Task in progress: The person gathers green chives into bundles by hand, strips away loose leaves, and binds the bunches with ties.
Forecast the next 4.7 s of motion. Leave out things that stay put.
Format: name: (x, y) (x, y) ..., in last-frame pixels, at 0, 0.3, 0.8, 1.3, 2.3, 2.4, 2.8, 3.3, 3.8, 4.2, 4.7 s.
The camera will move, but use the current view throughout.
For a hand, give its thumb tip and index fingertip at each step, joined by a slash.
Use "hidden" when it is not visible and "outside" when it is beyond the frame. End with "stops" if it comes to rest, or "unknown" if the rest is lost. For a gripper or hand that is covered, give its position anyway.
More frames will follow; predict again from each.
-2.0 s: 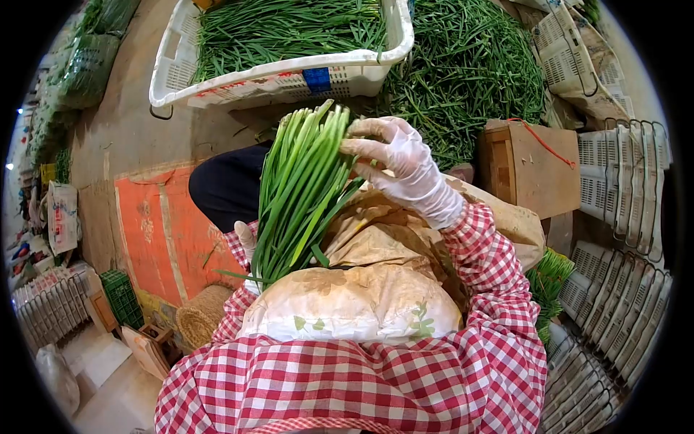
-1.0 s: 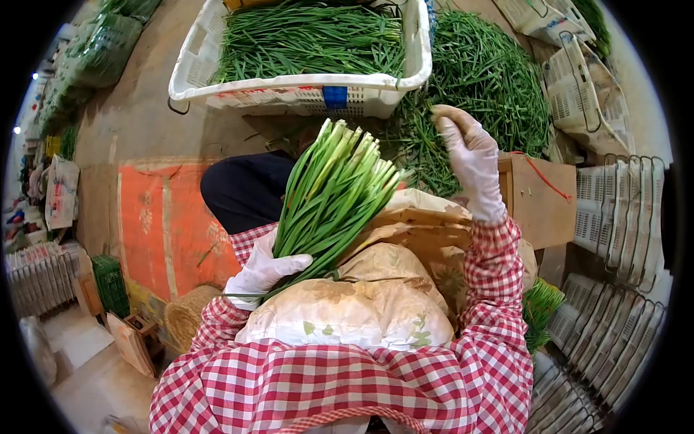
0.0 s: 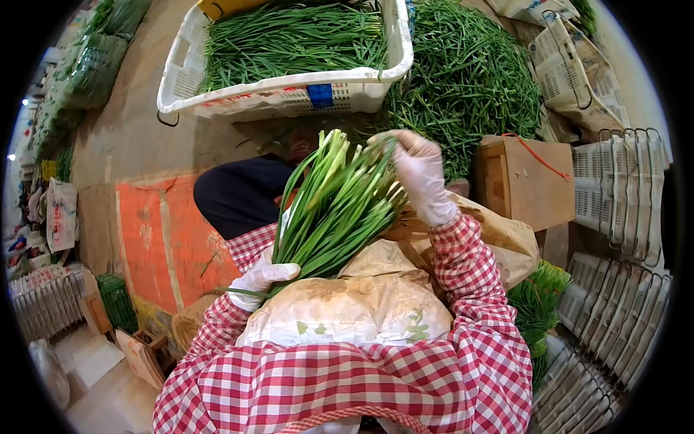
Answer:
bunch of green chives: (334, 212) (323, 201) (330, 203) (334, 228) hidden hidden hidden hidden hidden hidden hidden
left hand: (295, 271)/(308, 229) (303, 267)/(305, 235) (307, 270)/(308, 242) (314, 276)/(319, 246) unknown
right hand: (382, 138)/(372, 137) (432, 117)/(443, 105) (375, 174)/(366, 166) (337, 202)/(331, 179) (349, 185)/(336, 168) (362, 162)/(356, 165) (370, 144)/(372, 128) (351, 176)/(354, 170) (440, 86)/(439, 78) (366, 180)/(379, 166) (450, 85)/(434, 97)

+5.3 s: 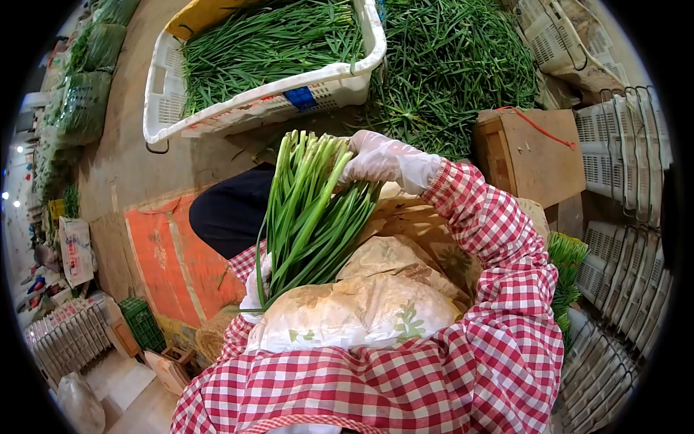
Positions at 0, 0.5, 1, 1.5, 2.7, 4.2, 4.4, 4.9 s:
bunch of green chives: hidden hidden (305, 207) (335, 182) (309, 221) (324, 216) (327, 218) (334, 216)
right hand: (332, 184)/(327, 172) (360, 169)/(351, 175) (429, 137)/(425, 144) (323, 145)/(288, 154) (327, 195)/(333, 184) (415, 81)/(422, 86) (422, 89)/(427, 68) (318, 135)/(323, 134)

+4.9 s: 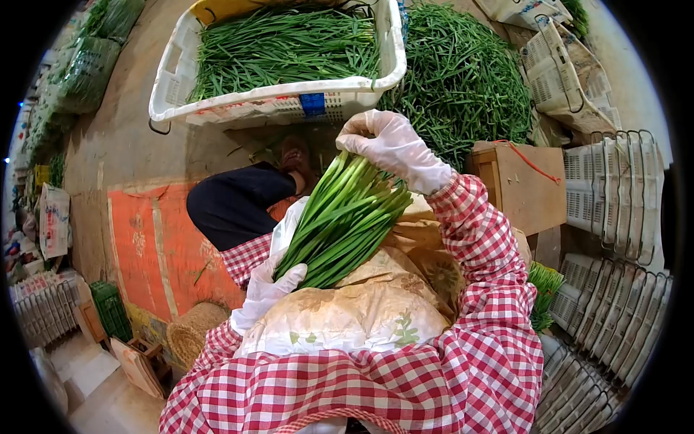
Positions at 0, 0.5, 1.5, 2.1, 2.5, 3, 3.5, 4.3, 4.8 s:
bunch of green chives: (342, 219) (315, 222) (291, 205) (301, 197) (287, 190) (294, 201) (359, 132) (415, 227) (446, 219)
left hand: (303, 268)/(302, 246) (264, 240)/(287, 232) (246, 232)/(296, 221) (266, 242)/(300, 242) (279, 237)/(285, 235) (262, 245)/(297, 228) (363, 212)/(324, 155) (294, 180)/(300, 161) (352, 256)/(356, 228)
right hand: (342, 140)/(344, 140) (506, 70)/(516, 72) (343, 236)/(347, 212) (330, 199)/(329, 216) (357, 165)/(300, 185) (312, 202)/(307, 193) (340, 154)/(323, 146) (449, 254)/(387, 235) (461, 241)/(414, 218)

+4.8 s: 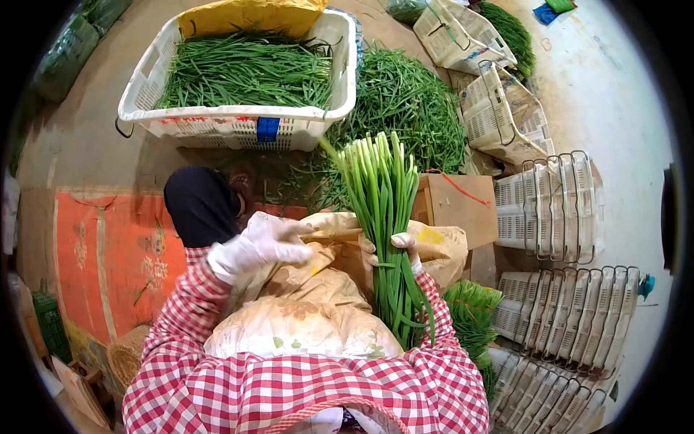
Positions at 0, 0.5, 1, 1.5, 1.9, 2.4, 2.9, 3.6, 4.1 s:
bunch of green chives: (388, 222) (333, 221) (312, 206) (312, 230) (251, 158) (218, 113) (239, 83) (194, 200) (180, 210)
left hand: (306, 255)/(307, 235) (273, 164)/(317, 153) (270, 147)/(305, 115) (291, 139)/(314, 133) (183, 60)/(202, 59) (115, 66)/(134, 55) (411, 136)/(402, 95) (74, 216)/(81, 209) (76, 238)/(79, 229)
right hand: (402, 239)/(359, 224) (348, 247)/(308, 235) (329, 195)/(318, 197) (296, 191)/(316, 197) (326, 205)/(323, 166) (258, 218)/(269, 160) (309, 174)/(334, 116) (273, 297)/(262, 247) (317, 200)/(324, 179)

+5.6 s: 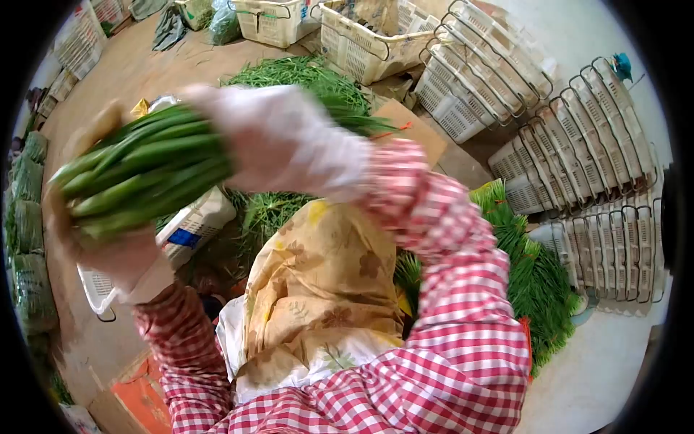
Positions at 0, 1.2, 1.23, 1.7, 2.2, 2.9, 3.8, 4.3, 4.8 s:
bunch of green chives: (184, 152) (369, 180) (351, 180) hidden hidden hidden hidden hidden hidden
bunch of green chives: hidden hidden hidden hidden hidden hidden (106, 223) (98, 203) (103, 234)
white plastic crate with yellow flap: (163, 222) (163, 222) (163, 222) (150, 221) (151, 224) (145, 225) (143, 227) (141, 214) (141, 214)
left hand: (54, 209)/(73, 154) (94, 331)/(100, 326) (94, 327)/(100, 323) (70, 276)/(73, 274) (67, 269)/(70, 266) (68, 269)/(71, 265) (68, 270)/(71, 266) (87, 260)/(84, 266) (82, 247)/(84, 242)
right hand: (204, 148)/(203, 106) (407, 167)/(421, 154) (395, 156)/(410, 143) (117, 208)/(115, 193) (112, 233)/(90, 216) (120, 231)/(101, 202) (116, 228)/(109, 202) (112, 214)/(106, 195) (125, 235)/(112, 208)

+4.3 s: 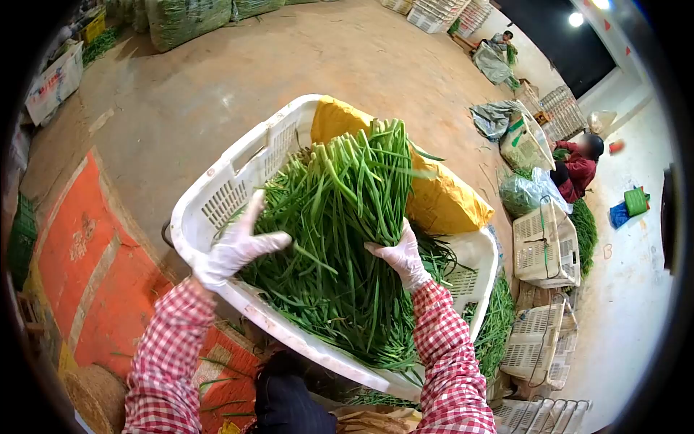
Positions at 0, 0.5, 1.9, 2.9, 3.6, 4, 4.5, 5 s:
bunch of green chives: (369, 201) (327, 229) outside outside outside outside outside outside
left hand: (286, 236)/(259, 192) (298, 195)/(303, 187) unknown
right hand: (366, 246)/(384, 213) (334, 268)/(361, 221) outside outside outside outside outside outside

